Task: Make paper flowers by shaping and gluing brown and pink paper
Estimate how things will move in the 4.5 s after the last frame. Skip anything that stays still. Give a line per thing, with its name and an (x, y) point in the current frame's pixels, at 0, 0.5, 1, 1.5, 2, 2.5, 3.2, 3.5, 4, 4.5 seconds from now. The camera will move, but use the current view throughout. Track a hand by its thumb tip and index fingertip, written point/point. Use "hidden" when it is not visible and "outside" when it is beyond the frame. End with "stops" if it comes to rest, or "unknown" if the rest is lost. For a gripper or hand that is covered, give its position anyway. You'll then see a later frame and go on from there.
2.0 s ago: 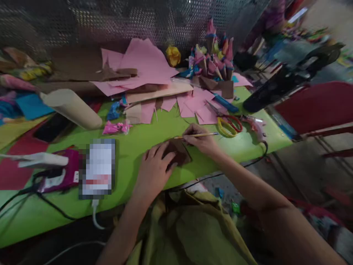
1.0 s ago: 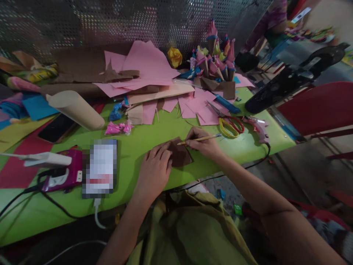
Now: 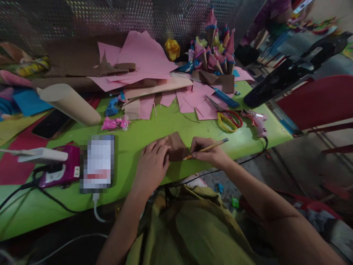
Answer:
yellow wooden pencil: (206, 149) (193, 132) (194, 133) (200, 142) (203, 151) (192, 132) (191, 135) (196, 141) (201, 152) (198, 142)
right hand: (192, 156)/(194, 156) (180, 133)/(183, 134) (181, 135)/(184, 136) (185, 148)/(188, 149) (190, 157)/(191, 157) (179, 134)/(182, 135) (179, 137)/(180, 138) (182, 145)/(184, 146) (188, 157)/(188, 158) (182, 145)/(184, 146)

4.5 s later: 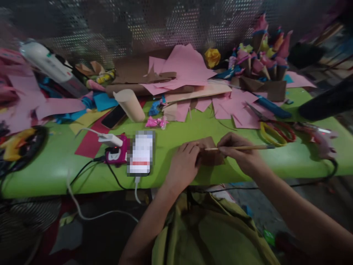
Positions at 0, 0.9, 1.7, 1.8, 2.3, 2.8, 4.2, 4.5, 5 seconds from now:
yellow wooden pencil: (237, 148) (225, 138) (224, 139) (225, 140) (232, 150) (235, 156) (226, 146) (231, 153) (233, 153)
left hand: (199, 157)/(200, 153) (192, 160)/(194, 154) stops
right hand: (217, 148)/(219, 149) (209, 137)/(213, 139) (209, 139)/(211, 140) (209, 140)/(212, 142) (215, 154)/(216, 153) (219, 159)/(219, 161) (210, 148)/(214, 149) (213, 156)/(216, 157) (214, 155)/(218, 156)

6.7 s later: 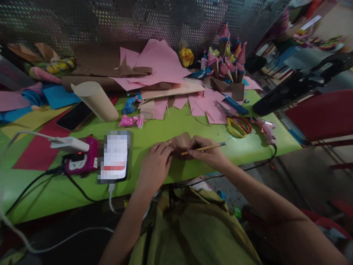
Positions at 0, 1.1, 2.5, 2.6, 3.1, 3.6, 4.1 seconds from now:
yellow wooden pencil: (204, 149) (195, 135) (196, 139) (192, 136) (193, 139) (200, 150) (197, 141)
right hand: (188, 152)/(191, 153) (181, 137)/(184, 138) (182, 141)/(186, 141) (179, 138)/(182, 139) (180, 141)/(182, 141) (184, 153)/(189, 155) (182, 143)/(186, 144)

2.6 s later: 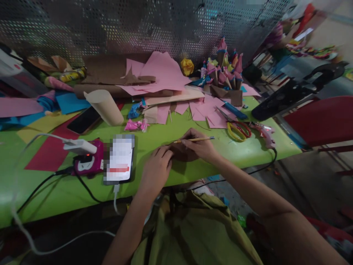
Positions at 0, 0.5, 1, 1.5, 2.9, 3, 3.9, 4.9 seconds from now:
yellow wooden pencil: (194, 140) (194, 142) (201, 153) (199, 144) (196, 147) (198, 149) (190, 142) (193, 147)
right hand: (182, 141)/(184, 142) (182, 144)/(184, 145) (186, 156)/(190, 157) (184, 146)/(188, 147) (182, 149)/(186, 150) (183, 152)/(187, 153) (177, 143)/(181, 144) (178, 149)/(184, 150)

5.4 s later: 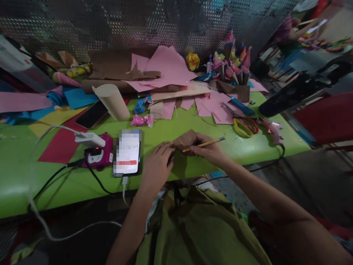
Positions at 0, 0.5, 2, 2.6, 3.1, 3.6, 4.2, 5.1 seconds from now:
yellow wooden pencil: (204, 145) (195, 137) (196, 138) (197, 135) (196, 137) (197, 139) (199, 140) (193, 139)
left hand: (171, 157)/(175, 151) (172, 156)/(175, 151) (170, 158)/(175, 151) (173, 156)/(175, 145) (190, 165)/(187, 147) (194, 169)/(188, 155) (195, 170)/(189, 150) (192, 166)/(188, 152)
right hand: (187, 148)/(192, 148) (181, 138)/(186, 140) (182, 141)/(185, 142) (183, 135)/(187, 138) (183, 139)/(185, 139) (182, 140)/(183, 141) (184, 141)/(188, 143) (183, 140)/(185, 141)

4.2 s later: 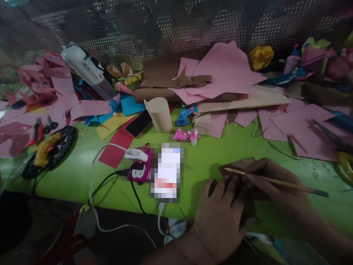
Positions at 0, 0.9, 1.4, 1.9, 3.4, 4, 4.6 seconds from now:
yellow wooden pencil: (271, 180) (264, 178) (282, 178) (304, 175) (269, 184) (309, 179) (307, 178)
left hand: (256, 219)/(246, 184) (251, 212)/(244, 185) (247, 208)/(244, 183) (243, 207)/(244, 184) (244, 207)/(243, 185) (241, 205)/(243, 183) (239, 205)/(241, 184)
right hand: (244, 173)/(247, 175) (244, 174)/(245, 175) (255, 168)/(260, 172) (275, 162)/(280, 167) (244, 178)/(246, 180) (278, 166)/(283, 172) (278, 166)/(284, 171)

